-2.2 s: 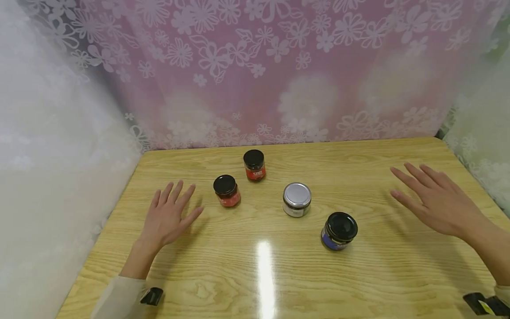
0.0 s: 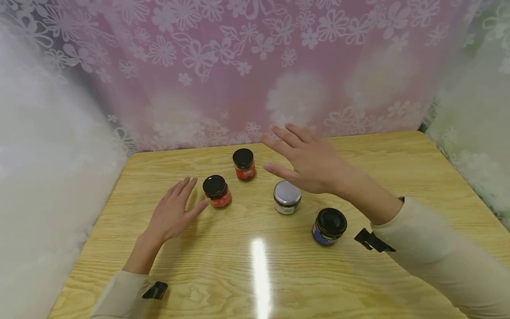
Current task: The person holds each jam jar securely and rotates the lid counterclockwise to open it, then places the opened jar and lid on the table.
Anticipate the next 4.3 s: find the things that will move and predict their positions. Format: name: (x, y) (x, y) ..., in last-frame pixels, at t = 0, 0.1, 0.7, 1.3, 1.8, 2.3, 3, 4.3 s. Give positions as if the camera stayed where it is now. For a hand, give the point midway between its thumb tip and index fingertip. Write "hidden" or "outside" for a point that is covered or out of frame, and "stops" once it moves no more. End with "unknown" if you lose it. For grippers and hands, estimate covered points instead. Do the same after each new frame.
left hand: (207, 190) (209, 189) (213, 192) (216, 193) (218, 194) (223, 195) stops
right hand: (269, 152) (263, 154) (239, 178) unknown

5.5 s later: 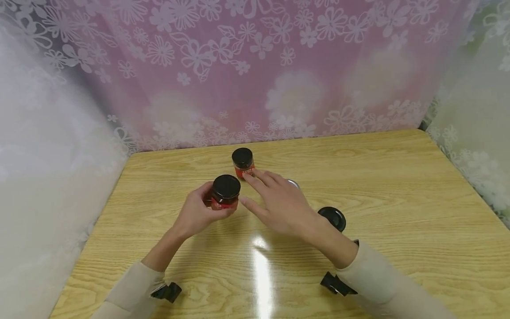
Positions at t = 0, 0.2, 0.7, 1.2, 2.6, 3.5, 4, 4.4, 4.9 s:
jam jar with pinkish-red label: (226, 197) (229, 201) (234, 209) (233, 213) (233, 223) (234, 221) (233, 223) stops
black lid with white inside: (226, 186) (232, 189) (243, 199) (246, 202) (245, 210) stops
left hand: (236, 198) (240, 202) (245, 209) (245, 213) (248, 221) (248, 220) (249, 225) stops
right hand: (247, 186) (247, 184) (243, 190) (240, 198) (239, 209) (244, 210) stops

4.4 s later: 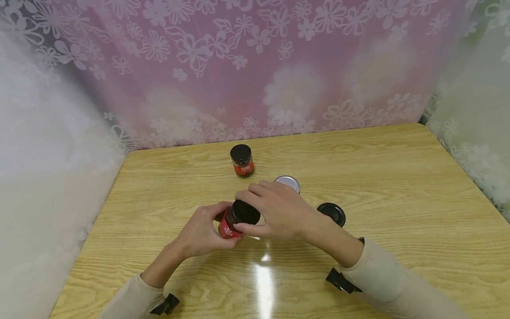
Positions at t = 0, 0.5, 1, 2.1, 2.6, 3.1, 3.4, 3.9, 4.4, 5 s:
jam jar with pinkish-red label: (232, 223) (232, 223) (233, 221) (226, 207) (220, 198) stops
black lid with white inside: (246, 212) (247, 209) (249, 198) (251, 194) (250, 198) (248, 201) (248, 202) (247, 203) stops
left hand: (247, 224) (247, 225) (245, 224) (234, 210) (230, 201) (229, 199) (228, 196) (227, 194) (226, 192) (223, 189)
right hand: (242, 212) (243, 209) (246, 196) (250, 193) (249, 197) (248, 199) (248, 201) (247, 201) (246, 204) (249, 205)

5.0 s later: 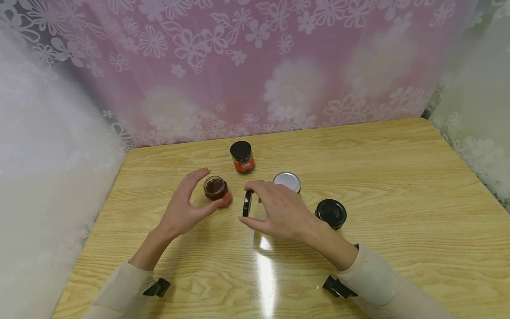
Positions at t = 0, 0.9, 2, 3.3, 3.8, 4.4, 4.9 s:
black lid with white inside: (247, 204) (246, 211) (236, 221) (228, 226) stops
left hand: (222, 186) (229, 212) (217, 220) (211, 220) unknown
right hand: (248, 203) (248, 212) (238, 220) (231, 226) stops

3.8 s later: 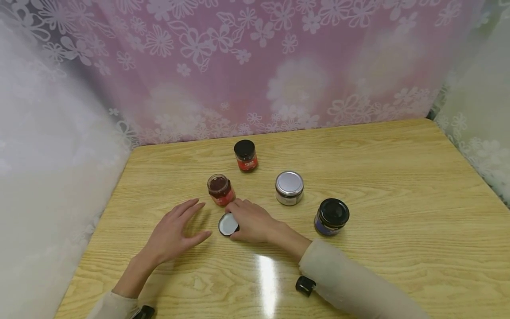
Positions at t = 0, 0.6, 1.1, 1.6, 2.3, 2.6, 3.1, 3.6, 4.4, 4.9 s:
right hand: (233, 224) (232, 225) (232, 225) (230, 224) (232, 221) (232, 215) (240, 187) (246, 162) (246, 145) (246, 141)

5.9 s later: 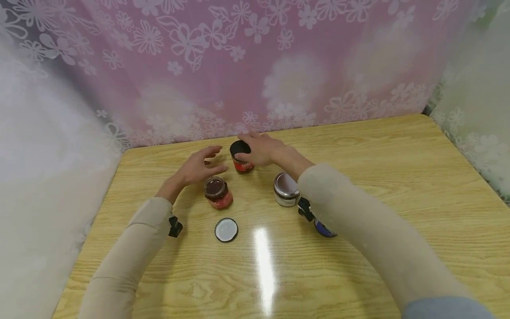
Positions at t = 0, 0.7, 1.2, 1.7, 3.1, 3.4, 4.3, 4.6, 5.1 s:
jam jar with orange-red label and black lid: (241, 157) (241, 157) (243, 157) (242, 157) (230, 145) (222, 143) (225, 169) (229, 188) (242, 207)
left hand: (230, 157) (243, 160) (249, 160) (250, 161) (239, 149) (231, 148) (236, 171) (240, 190) (251, 210)

